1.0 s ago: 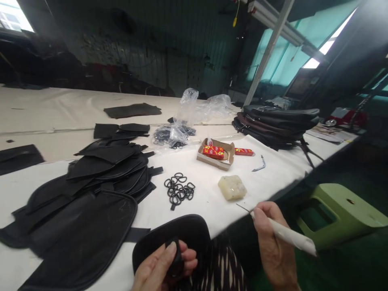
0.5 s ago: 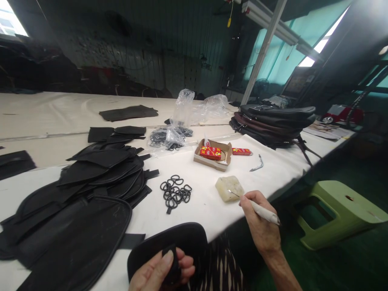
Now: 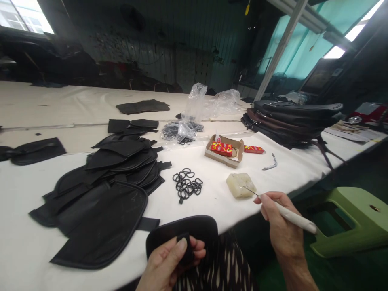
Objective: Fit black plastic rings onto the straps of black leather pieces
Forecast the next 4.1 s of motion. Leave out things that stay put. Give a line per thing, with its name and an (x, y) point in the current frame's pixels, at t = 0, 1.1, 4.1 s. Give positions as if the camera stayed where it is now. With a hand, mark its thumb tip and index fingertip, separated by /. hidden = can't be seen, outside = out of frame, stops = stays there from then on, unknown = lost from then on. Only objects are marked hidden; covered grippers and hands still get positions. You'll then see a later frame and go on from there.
white-handled awl: (286, 213) (241, 253) (237, 256)
left hand: (191, 236)/(198, 243) (187, 245)/(203, 245) (142, 241)/(151, 230)
right hand: (263, 195)/(263, 201) (214, 243)/(214, 254) (212, 240)/(214, 233)

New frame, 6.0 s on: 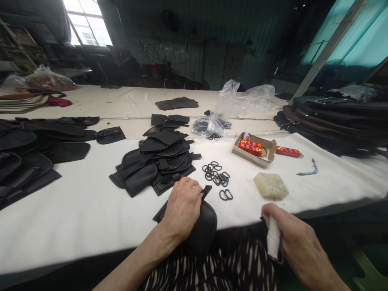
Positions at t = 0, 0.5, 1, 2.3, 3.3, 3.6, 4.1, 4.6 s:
white-handled awl: (273, 234) (236, 210) (228, 204) (225, 206) (217, 216) (216, 222) (219, 220) (226, 212)
black leather piece with strap: (195, 222) (196, 232) (194, 236) (201, 239) (200, 242) stops
black plastic D-ring: (223, 195) (224, 195) (222, 194) (211, 192) (207, 199) (205, 202) (204, 204) (202, 207)
left hand: (201, 192)/(204, 197) (205, 196)/(205, 207) (202, 203)/(204, 207) (206, 207)/(212, 214) (206, 206)/(212, 211) (205, 206)/(209, 206) (204, 209)/(208, 199) (204, 206)/(206, 204)
right hand: (272, 223)/(263, 219) (235, 201)/(230, 202) (235, 198)/(225, 201) (222, 196)/(219, 194) (223, 206)/(209, 207) (216, 209)/(210, 213) (215, 208)/(210, 209) (213, 203)/(218, 201)

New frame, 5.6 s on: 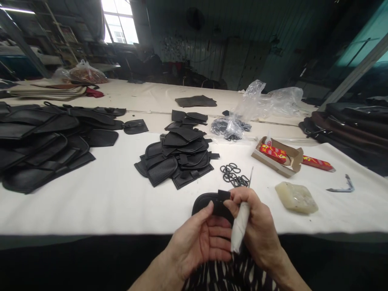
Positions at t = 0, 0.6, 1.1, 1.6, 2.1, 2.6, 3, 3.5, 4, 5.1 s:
white-handled awl: (242, 218) (244, 252) (241, 233) (237, 228) (236, 228) (234, 229) (235, 231) (236, 234) (234, 234) (256, 222)
left hand: (213, 205)/(228, 227) (220, 208)/(229, 213) (218, 207)/(230, 211) (214, 212)/(218, 208) (224, 209)/(226, 220) (220, 211)/(221, 217) (223, 211)/(225, 226) (224, 214)/(233, 228) (223, 210)/(232, 211) (222, 211)/(228, 222)
right hand: (232, 204)/(234, 208) (232, 229)/(231, 235) (229, 215)/(231, 219) (226, 212)/(229, 217) (224, 213)/(228, 218) (224, 214)/(227, 220) (226, 216)/(229, 222) (224, 220)/(231, 226) (225, 220)/(230, 227) (239, 203)/(247, 214)

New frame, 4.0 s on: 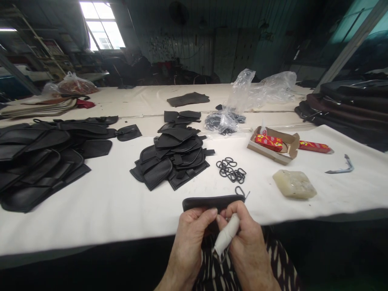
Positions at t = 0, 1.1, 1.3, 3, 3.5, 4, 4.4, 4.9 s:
white-handled awl: (230, 230) (249, 215) (249, 215) outside (350, 202) (377, 216) (311, 230) (274, 222)
left hand: (217, 207)/(226, 207) (217, 208)/(223, 219) (218, 208)/(223, 219) unknown
right hand: (221, 216)/(226, 223) (232, 199)/(241, 208) (232, 198)/(241, 208) (339, 201)/(335, 211) (321, 184)/(323, 199) (334, 191)/(332, 202) (283, 211)/(280, 221) (248, 207)/(246, 218)

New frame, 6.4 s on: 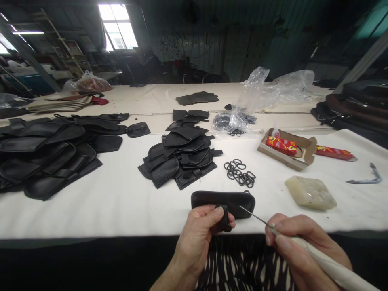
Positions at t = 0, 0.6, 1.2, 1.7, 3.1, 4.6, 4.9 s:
white-handled awl: (309, 253) (275, 249) (260, 221) (262, 225) (241, 246) (238, 233) (236, 231)
left hand: (224, 206)/(231, 217) (226, 208)/(230, 221) (221, 202)/(229, 215) (219, 206)/(231, 213) (227, 219)/(240, 213) (223, 212)/(224, 223) (222, 211)/(223, 222)
right hand: (276, 235)/(278, 237) (253, 226)/(248, 224) (247, 204)/(244, 196) (247, 205)/(246, 201) (234, 226)/(225, 224) (243, 223)/(229, 223) (244, 222)/(226, 221)

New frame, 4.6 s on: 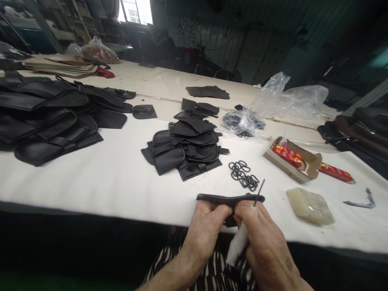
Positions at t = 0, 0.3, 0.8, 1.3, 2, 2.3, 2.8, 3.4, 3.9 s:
white-handled awl: (242, 233) (241, 231) (239, 233) (240, 236) (264, 284) (246, 276) (239, 242) (243, 235) (242, 232)
black leather piece with strap: (230, 202) (231, 201) (231, 203) (230, 204) (221, 228) (226, 225) (225, 207) (222, 206) (221, 205)
left hand: (230, 210)/(231, 221) (228, 209)/(230, 220) (227, 209)/(229, 218) (226, 209)/(222, 216) (228, 248)/(236, 264) (224, 236)/(229, 247) (221, 210)/(220, 218) (224, 209)/(230, 228) (225, 215)/(233, 227)
right hand: (248, 224)/(234, 222) (250, 223)/(232, 219) (242, 223)/(230, 229) (240, 231)/(227, 232) (250, 271)/outside (242, 256)/(240, 276) (235, 239)/(225, 242) (233, 221)/(237, 236) (236, 219)/(235, 221)

